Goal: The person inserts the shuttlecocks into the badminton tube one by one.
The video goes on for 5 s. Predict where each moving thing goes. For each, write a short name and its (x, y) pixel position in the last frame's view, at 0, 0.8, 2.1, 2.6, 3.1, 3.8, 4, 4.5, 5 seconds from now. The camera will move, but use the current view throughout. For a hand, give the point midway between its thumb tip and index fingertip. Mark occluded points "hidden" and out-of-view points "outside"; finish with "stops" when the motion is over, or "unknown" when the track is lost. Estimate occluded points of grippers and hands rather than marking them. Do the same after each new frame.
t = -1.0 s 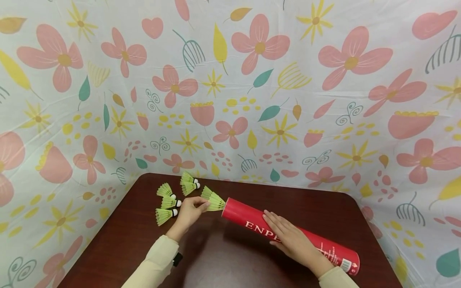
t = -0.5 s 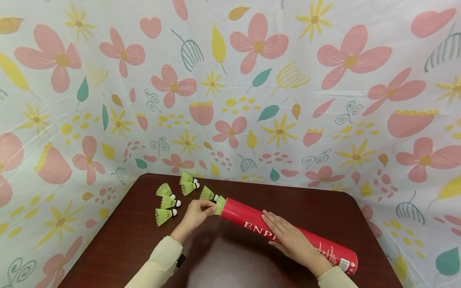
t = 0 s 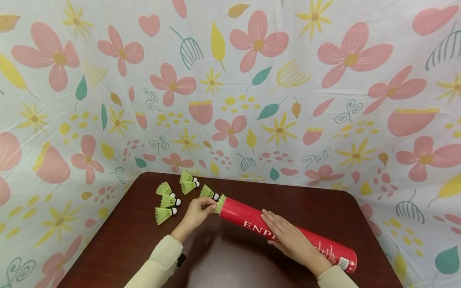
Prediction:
left hand: (224, 206) (229, 210) (205, 193) (209, 191) (210, 196) stops

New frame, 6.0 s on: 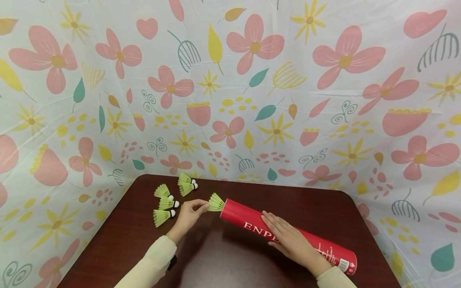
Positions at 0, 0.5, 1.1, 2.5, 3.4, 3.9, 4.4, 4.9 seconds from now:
left hand: (217, 205) (222, 207) (225, 208) (226, 212) (174, 205) (159, 217) (165, 220) (166, 220)

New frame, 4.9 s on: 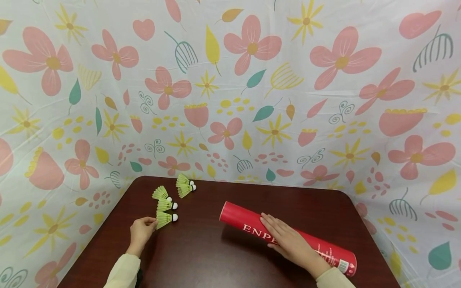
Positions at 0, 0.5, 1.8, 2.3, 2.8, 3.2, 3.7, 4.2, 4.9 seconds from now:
yellow-green shuttlecock: (166, 219) (176, 212) (209, 205) (213, 207) (215, 208) (215, 211) hidden hidden hidden
left hand: (164, 222) (174, 215) (209, 206) (217, 209) (219, 210) (223, 212) (224, 212) (211, 208) (163, 199)

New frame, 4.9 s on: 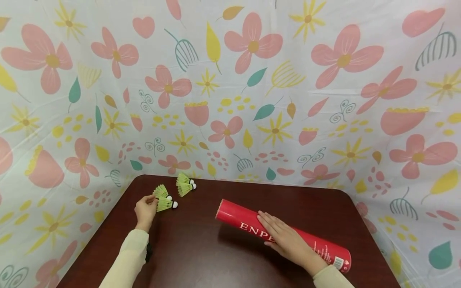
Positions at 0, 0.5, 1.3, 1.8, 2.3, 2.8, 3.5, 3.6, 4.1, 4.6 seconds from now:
yellow-green shuttlecock: (166, 205) (167, 206) (176, 206) (189, 203) (206, 203) (214, 206) (215, 207) (215, 207) hidden hidden
left hand: (163, 198) (165, 206) (174, 207) (186, 204) (203, 204) (215, 209) (219, 210) (220, 210) (223, 212) (220, 210)

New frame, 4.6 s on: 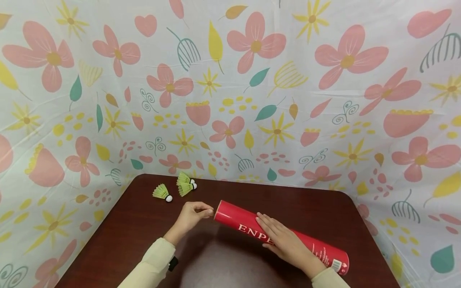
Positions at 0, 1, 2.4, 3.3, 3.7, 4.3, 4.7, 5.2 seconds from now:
yellow-green shuttlecock: (162, 193) (162, 193) (169, 198) (173, 198) (179, 200) (195, 198) (205, 201) (214, 207)
left hand: (221, 211) (161, 190) (167, 200) (171, 201) (177, 203) (193, 202) (203, 205) (215, 211)

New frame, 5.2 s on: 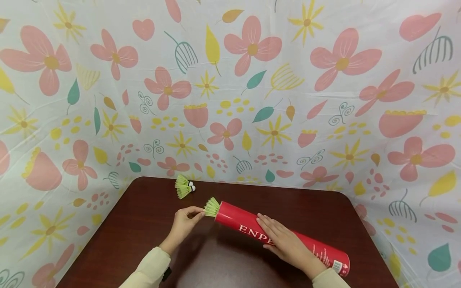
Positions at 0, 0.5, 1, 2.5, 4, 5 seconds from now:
left hand: (213, 213) (217, 214) (218, 213) (222, 218) (187, 193) (191, 197)

